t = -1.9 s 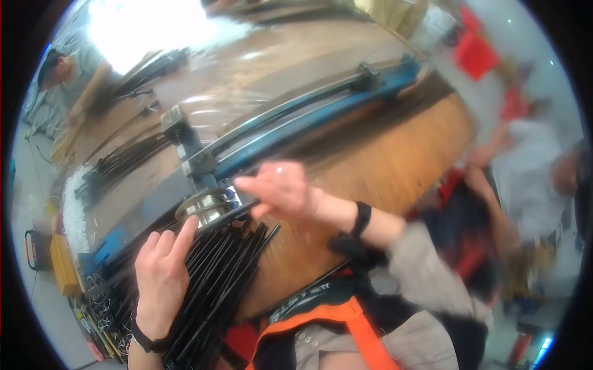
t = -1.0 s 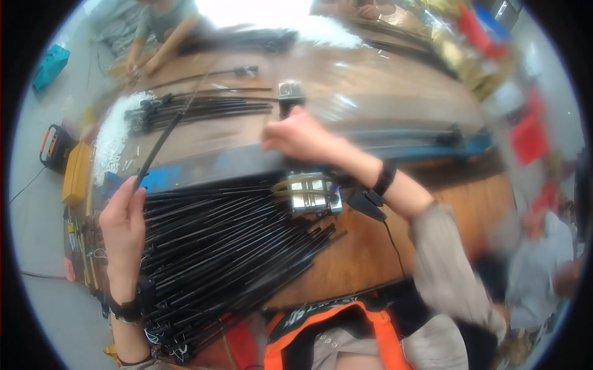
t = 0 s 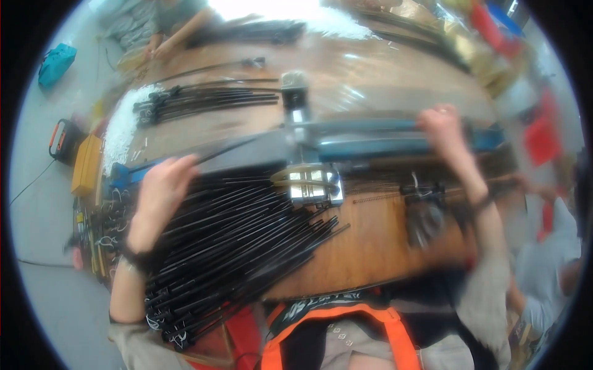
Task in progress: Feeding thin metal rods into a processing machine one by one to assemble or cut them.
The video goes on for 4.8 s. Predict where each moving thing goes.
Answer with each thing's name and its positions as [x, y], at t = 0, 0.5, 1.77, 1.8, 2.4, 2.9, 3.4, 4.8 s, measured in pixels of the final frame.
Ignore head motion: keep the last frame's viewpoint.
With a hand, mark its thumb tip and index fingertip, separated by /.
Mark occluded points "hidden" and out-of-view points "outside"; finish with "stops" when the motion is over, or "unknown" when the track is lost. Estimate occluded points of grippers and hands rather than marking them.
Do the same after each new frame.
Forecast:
black metal rod: [181, 167] [216, 151] [233, 138] [232, 138] [232, 140] [228, 145] [226, 145] [198, 126]
left hand: [194, 168]/[193, 157] [239, 154]/[238, 146] [274, 133]/[267, 135] [276, 132]/[269, 135] [276, 134]/[266, 133] [269, 133]/[264, 136] [264, 134]/[262, 136] [152, 139]/[161, 111]
right hand: [427, 123]/[423, 124] [440, 130]/[434, 128] [443, 127]/[440, 122] [443, 127]/[440, 122] [440, 127]/[439, 123] [396, 173]/[396, 163] [363, 179]/[361, 167] [402, 177]/[405, 169]

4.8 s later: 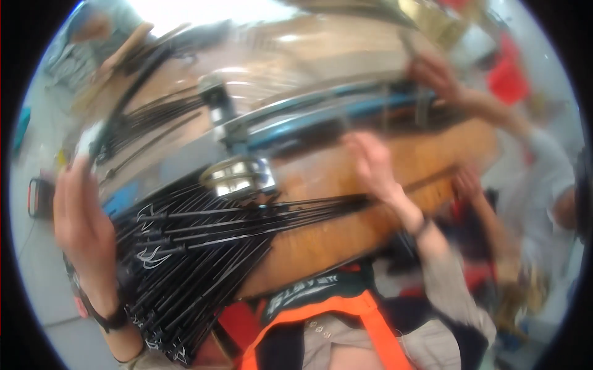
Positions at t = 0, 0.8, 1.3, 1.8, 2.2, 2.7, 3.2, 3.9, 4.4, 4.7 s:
black metal rod: [91, 159] [95, 206] [151, 162] [156, 162] [159, 163] [173, 148] [147, 144] [140, 143] [135, 143] [135, 143]
black metal rod: hidden hidden hidden hidden hidden hidden [250, 234] [267, 229] [75, 165] [94, 199]
left hand: [85, 180]/[84, 154] [98, 215]/[92, 200] [180, 154]/[182, 143] [203, 141]/[196, 147] [201, 143]/[196, 149] [190, 144]/[187, 147] [158, 137]/[158, 130] [281, 236]/[301, 206] [75, 176]/[68, 154] [96, 206]/[90, 193]
right hand: [347, 145]/[348, 135] [208, 135]/[211, 133] [392, 91]/[388, 89] [387, 85]/[388, 86] [354, 108]/[339, 94] [293, 161]/[289, 144] [332, 222]/[338, 208] [352, 192]/[363, 172] [228, 113]/[227, 110] [208, 114]/[209, 110]

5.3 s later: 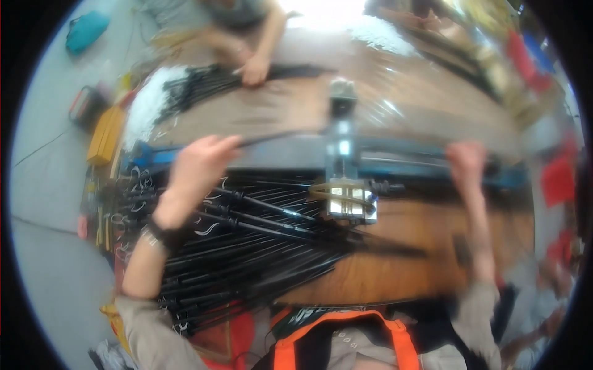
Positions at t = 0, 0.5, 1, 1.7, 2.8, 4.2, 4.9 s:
black metal rod: [218, 146] [264, 140] [266, 141] [274, 137] hidden hidden hidden
black metal rod: hidden hidden hidden hidden [186, 99] [258, 139] [264, 141]
left hand: [231, 151]/[237, 138] [311, 145]/[301, 145] [308, 139]/[298, 142] [304, 138]/[298, 139] [200, 111]/[211, 84] [300, 143]/[289, 142] [302, 140]/[295, 143]
right hand: [456, 154]/[450, 154] [467, 160]/[467, 159] [415, 201]/[418, 187] [386, 193]/[389, 182] [416, 167]/[411, 163] [462, 156]/[462, 155] [417, 192]/[419, 181]

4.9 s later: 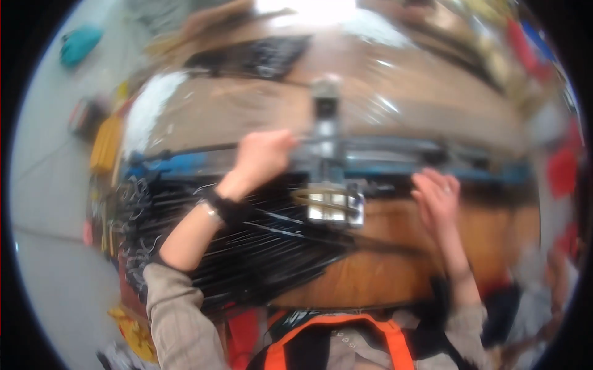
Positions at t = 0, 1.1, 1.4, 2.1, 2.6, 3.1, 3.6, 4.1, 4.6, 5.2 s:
black metal rod: [255, 143] [232, 90] stops
black metal rod: hidden [287, 230] [280, 239] [124, 134] [160, 151] [253, 136] [255, 141] [253, 143] [243, 146] [209, 105]
black metal rod: hidden [274, 215] [274, 215] [274, 215] [274, 215] [274, 215] [274, 215] [274, 215] [274, 215] [302, 227]
left hand: [292, 141]/[284, 144] [243, 153]/[244, 150] [366, 264]/[380, 246] [119, 147]/[115, 125] [155, 161]/[152, 142] [295, 143]/[297, 138] [303, 143]/[292, 145] [299, 145]/[292, 147] [291, 142]/[289, 143] [252, 115]/[255, 109]
right hand: [416, 191]/[418, 179] [402, 257]/[402, 251] [402, 250]/[402, 247] [317, 124]/[316, 123] [282, 139]/[293, 135] [464, 153]/[466, 152] [461, 150]/[463, 150] [430, 174]/[432, 157] [385, 199]/[389, 180] [410, 260]/[413, 249]

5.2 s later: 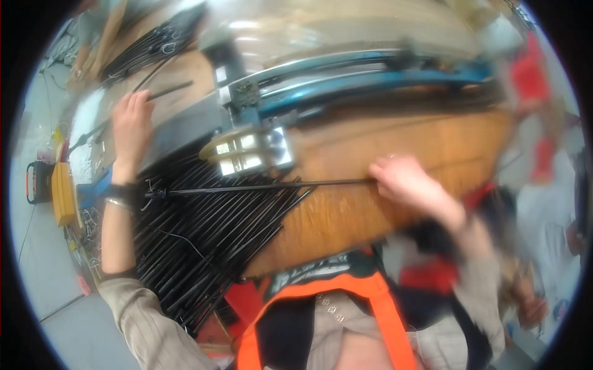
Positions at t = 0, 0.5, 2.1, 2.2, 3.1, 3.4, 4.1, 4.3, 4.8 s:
black metal rod: [250, 187] [230, 196] [167, 126] [167, 125] [163, 133] [171, 122] hidden hidden hidden
left hand: [151, 97]/[151, 90] [293, 180]/[311, 152] [215, 101]/[207, 104] [215, 100]/[208, 104] [201, 100]/[197, 104] [195, 101]/[192, 105] [250, 240]/[247, 233] [265, 228]/[262, 222] [252, 234]/[253, 219]
right hand: [381, 186]/[380, 173] [383, 143]/[392, 139] [415, 55]/[417, 53] [416, 55]/[417, 53] [324, 120]/[325, 100] [302, 123]/[305, 113] [338, 142]/[336, 139] [330, 132]/[326, 127] [321, 179]/[313, 171]

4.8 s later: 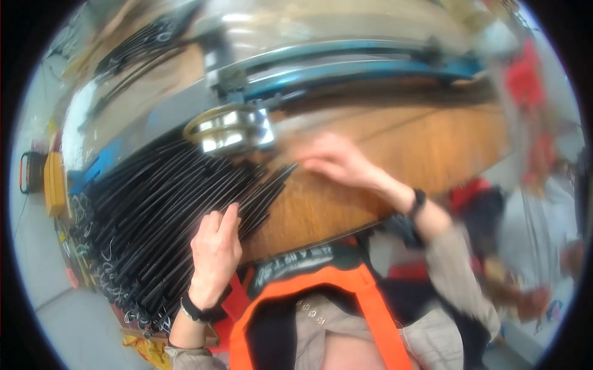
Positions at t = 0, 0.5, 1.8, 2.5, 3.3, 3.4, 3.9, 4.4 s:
black metal rod: [222, 227] [253, 218] [238, 101] [85, 122] [83, 168] [83, 166] [146, 110] [150, 112]
left hand: [234, 222]/[235, 206] [248, 226]/[253, 209] [233, 112]/[258, 90] [99, 113]/[99, 97] [85, 175]/[82, 164] [86, 172]/[82, 163] [192, 89]/[182, 94] [198, 90]/[186, 94]
right hand: [305, 167]/[297, 159] [316, 192]/[317, 183] [345, 99]/[358, 71] [348, 75]/[352, 63] [188, 85]/[200, 80] [230, 60]/[235, 59] [398, 49]/[398, 47] [395, 50]/[395, 47]

